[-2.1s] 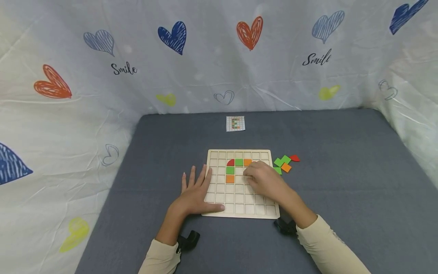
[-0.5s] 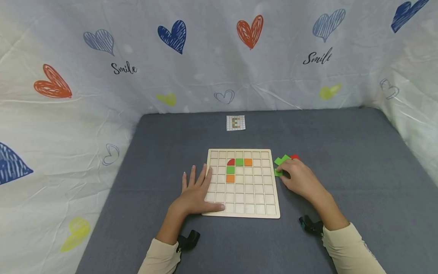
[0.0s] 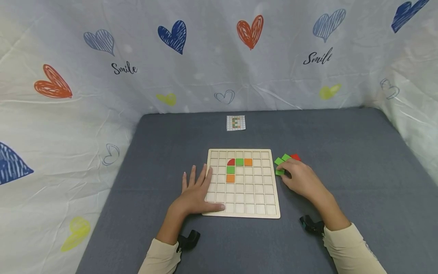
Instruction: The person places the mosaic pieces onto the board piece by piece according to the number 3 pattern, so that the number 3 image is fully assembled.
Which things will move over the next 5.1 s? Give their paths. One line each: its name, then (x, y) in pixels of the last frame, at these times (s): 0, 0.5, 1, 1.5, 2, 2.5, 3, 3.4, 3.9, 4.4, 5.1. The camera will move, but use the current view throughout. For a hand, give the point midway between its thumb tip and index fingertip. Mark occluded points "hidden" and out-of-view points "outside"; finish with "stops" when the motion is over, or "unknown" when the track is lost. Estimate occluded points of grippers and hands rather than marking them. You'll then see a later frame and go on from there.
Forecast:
green square tile: (279, 172) (274, 175) (270, 176) (262, 175) (253, 177) (247, 178) (243, 180) (241, 179) stops
right hand: (278, 174) (273, 176) (269, 178) (260, 177) (252, 178) (246, 180) (242, 182) (240, 181) (239, 183) (259, 174) (278, 166)

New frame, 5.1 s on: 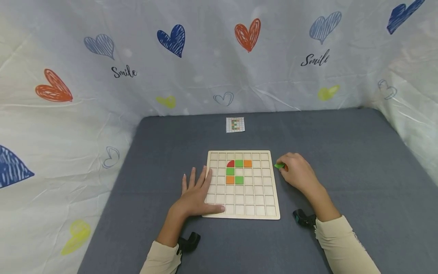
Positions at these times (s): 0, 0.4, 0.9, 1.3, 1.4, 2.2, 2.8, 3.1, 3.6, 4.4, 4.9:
green square tile: (279, 166) (279, 166) (279, 168) (274, 171) (273, 172) (261, 178) (252, 181) (248, 183) (241, 186) (232, 190) (229, 190)
right hand: (277, 167) (279, 168) (280, 169) (274, 172) (272, 173) (261, 179) (252, 183) (248, 184) (240, 186) (231, 191) (229, 191)

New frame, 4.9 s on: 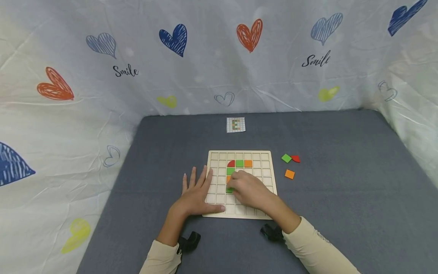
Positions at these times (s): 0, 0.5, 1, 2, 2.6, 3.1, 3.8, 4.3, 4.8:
red quarter-circle tile: (296, 159) (296, 159) (297, 160) (299, 160) (302, 164) (294, 166) (264, 179) (248, 190) (242, 194)
right hand: (230, 191) (236, 188) (279, 165) (297, 161) (300, 165) (291, 168) (263, 181) (244, 192) (239, 197)

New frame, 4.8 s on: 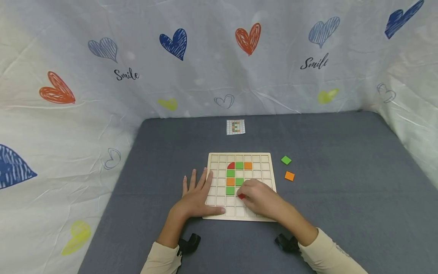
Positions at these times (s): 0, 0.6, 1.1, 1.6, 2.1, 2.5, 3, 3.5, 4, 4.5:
red quarter-circle tile: (242, 196) (235, 199) (230, 200) stops
green square tile: (286, 160) (286, 160) (286, 160) (286, 160) (286, 160) (286, 160) (285, 159) (281, 168) (281, 171) (268, 179)
right hand: (239, 198) (232, 202) (228, 203) (227, 203) (236, 204) (263, 175) (283, 165) (279, 170) (279, 172) (267, 180)

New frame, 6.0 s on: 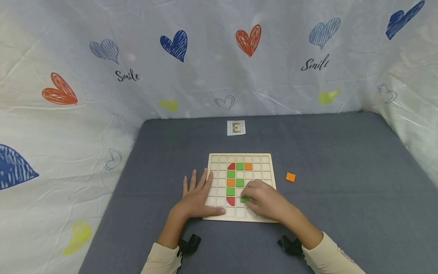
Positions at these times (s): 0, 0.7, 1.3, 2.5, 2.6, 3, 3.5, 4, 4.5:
orange square tile: (291, 177) (291, 177) (291, 177) (289, 180) (289, 180) (285, 183) (274, 188) (266, 192) (256, 198)
right hand: (243, 201) (238, 204) (240, 204) (286, 183) (286, 183) (282, 184) (272, 190) (264, 194) (252, 201)

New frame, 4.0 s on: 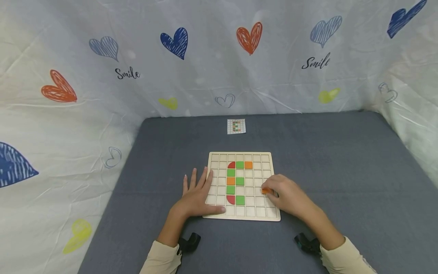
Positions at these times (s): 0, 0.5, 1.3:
orange square tile: (266, 190) (256, 197) hidden
right hand: (264, 193) (252, 199) unknown

